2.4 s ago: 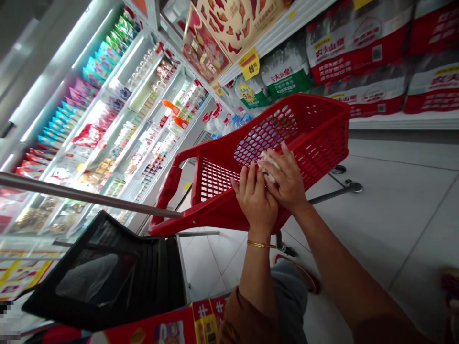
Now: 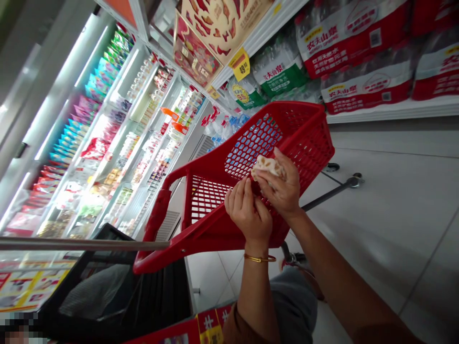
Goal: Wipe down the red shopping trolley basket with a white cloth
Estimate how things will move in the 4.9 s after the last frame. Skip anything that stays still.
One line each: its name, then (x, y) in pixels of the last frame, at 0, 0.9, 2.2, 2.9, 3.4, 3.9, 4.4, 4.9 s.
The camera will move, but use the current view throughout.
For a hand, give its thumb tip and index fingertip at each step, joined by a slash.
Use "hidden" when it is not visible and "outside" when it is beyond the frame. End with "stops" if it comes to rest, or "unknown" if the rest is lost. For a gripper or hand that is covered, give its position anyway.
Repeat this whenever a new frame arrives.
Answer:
white cloth: (268, 167) (266, 180) (282, 167) (262, 177) (288, 161) (287, 166) (269, 182) (280, 190)
left hand: (253, 196)/(253, 177) (251, 197)/(253, 178) (249, 196)/(249, 178) (248, 198)/(249, 180) (249, 197)/(250, 178) (255, 193)/(250, 175) (259, 190)/(254, 172) (262, 188)/(252, 172)
right hand: (261, 179)/(256, 168) (260, 190)/(252, 184) (266, 187)/(270, 164) (255, 191)/(251, 181) (277, 171)/(278, 156) (276, 177)/(278, 162) (261, 195)/(262, 180) (276, 199)/(275, 187)

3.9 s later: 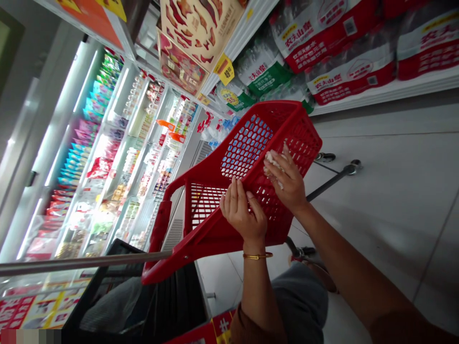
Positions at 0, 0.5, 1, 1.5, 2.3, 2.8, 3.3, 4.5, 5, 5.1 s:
white cloth: (275, 165) (261, 182) (275, 189) (288, 190) (266, 171) (280, 178) (294, 184) (277, 166) (288, 172) (292, 174)
left hand: (248, 194)/(242, 177) (251, 191)/(245, 174) (255, 189)/(244, 175) stops
right hand: (267, 176)/(265, 163) (256, 196)/(253, 182) (272, 197)/(269, 186) (281, 198)/(282, 187) (260, 182)/(257, 167) (272, 186)/(274, 174) (286, 191)/(289, 180) (269, 176)/(269, 162) (282, 180)/(283, 169) (284, 182)/(287, 170)

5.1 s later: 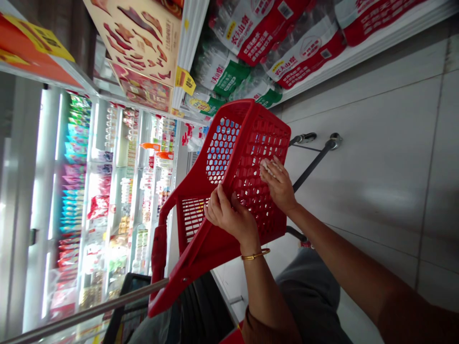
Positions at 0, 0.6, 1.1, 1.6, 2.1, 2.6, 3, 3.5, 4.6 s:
red shopping trolley: (226, 193) (225, 191) (225, 190) (224, 191) (227, 182) (225, 183) (224, 185) (225, 186) (225, 189)
white cloth: (268, 169) (246, 170) (237, 154) (236, 145) (240, 152) (234, 157) (246, 162) (271, 172) (244, 150)
left hand: (232, 193)/(220, 184) (232, 193)/(220, 184) (231, 192)/(221, 184) (230, 194)/(221, 185) (226, 194)/(218, 188) (237, 179)/(228, 161) (237, 180)/(228, 162) (239, 179)/(228, 162) (239, 180)/(230, 165)
right hand: (264, 178)/(260, 167) (244, 182)/(234, 171) (241, 164)/(226, 155) (237, 156)/(226, 158) (236, 165)/(225, 167) (235, 166)/(223, 164) (246, 171)/(233, 162) (267, 181)/(258, 171) (239, 164)/(237, 150)

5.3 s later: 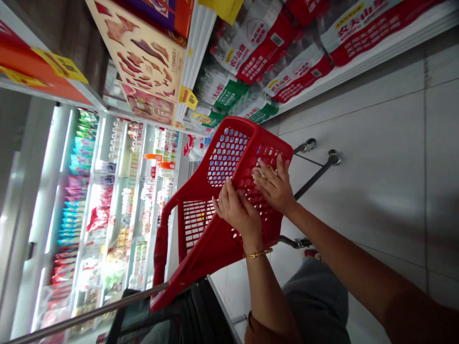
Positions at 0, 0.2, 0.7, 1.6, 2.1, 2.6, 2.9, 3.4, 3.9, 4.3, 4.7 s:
white cloth: (264, 174) (262, 174) (254, 176) (252, 154) (251, 162) (246, 169) (242, 170) (238, 165) (251, 153) (245, 174) (263, 183)
left hand: (239, 191)/(229, 177) (239, 192)/(229, 177) (240, 193)/(230, 178) (238, 195)/(229, 181) (232, 200)/(226, 188) (228, 197)/(225, 187) (239, 193)/(231, 175) (236, 192)/(230, 176) (236, 191)/(229, 176) (236, 192)/(230, 176) (239, 189)/(230, 175)
right hand: (255, 186)/(252, 172) (250, 190)/(248, 173) (247, 187)/(237, 179) (252, 165)/(238, 159) (251, 172)/(238, 163) (247, 179)/(234, 168) (241, 180)/(231, 171) (243, 176)/(228, 172) (251, 165)/(245, 154) (246, 184)/(232, 179) (265, 193)/(255, 186)

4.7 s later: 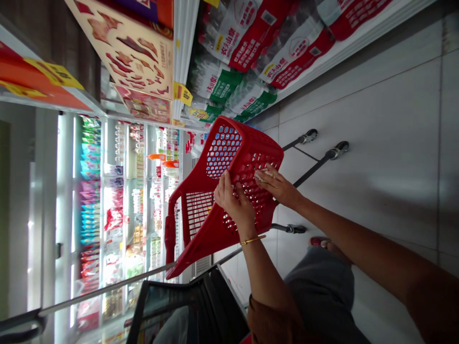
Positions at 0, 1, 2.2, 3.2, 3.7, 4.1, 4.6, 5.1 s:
white cloth: (263, 175) (248, 165) (248, 156) (272, 159) (233, 164) (243, 151) (259, 140) (275, 153)
right hand: (265, 185)/(254, 179) (247, 175)/(235, 165) (244, 166)/(232, 154) (267, 167)/(260, 157) (234, 176)/(219, 171) (239, 163)/(225, 156) (259, 150)/(247, 135) (274, 161)/(268, 146)

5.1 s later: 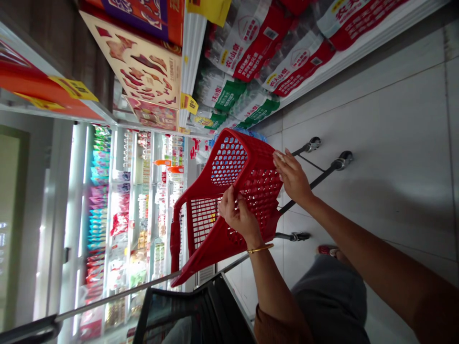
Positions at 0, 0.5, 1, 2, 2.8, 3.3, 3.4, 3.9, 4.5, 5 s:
white cloth: (280, 161) (276, 161) (264, 159) (271, 167) (245, 168) (247, 157) (247, 157) (247, 173) (248, 180) (260, 178)
left hand: (238, 196)/(232, 185) (236, 196)/(231, 187) (253, 178)/(240, 165) (249, 183)/(243, 170) (247, 191)/(244, 174) (243, 208)/(247, 187) (242, 210)/(247, 189) (230, 220)/(248, 204) (249, 210)/(247, 186) (247, 203)/(245, 185)
right hand: (279, 168)/(273, 154) (273, 169)/(268, 154) (259, 169)/(251, 153) (268, 179)/(261, 165) (245, 183)/(232, 174) (244, 164)/(241, 172) (244, 167)/(241, 175) (245, 182)/(240, 188) (250, 192)/(237, 180) (262, 191)/(249, 181)

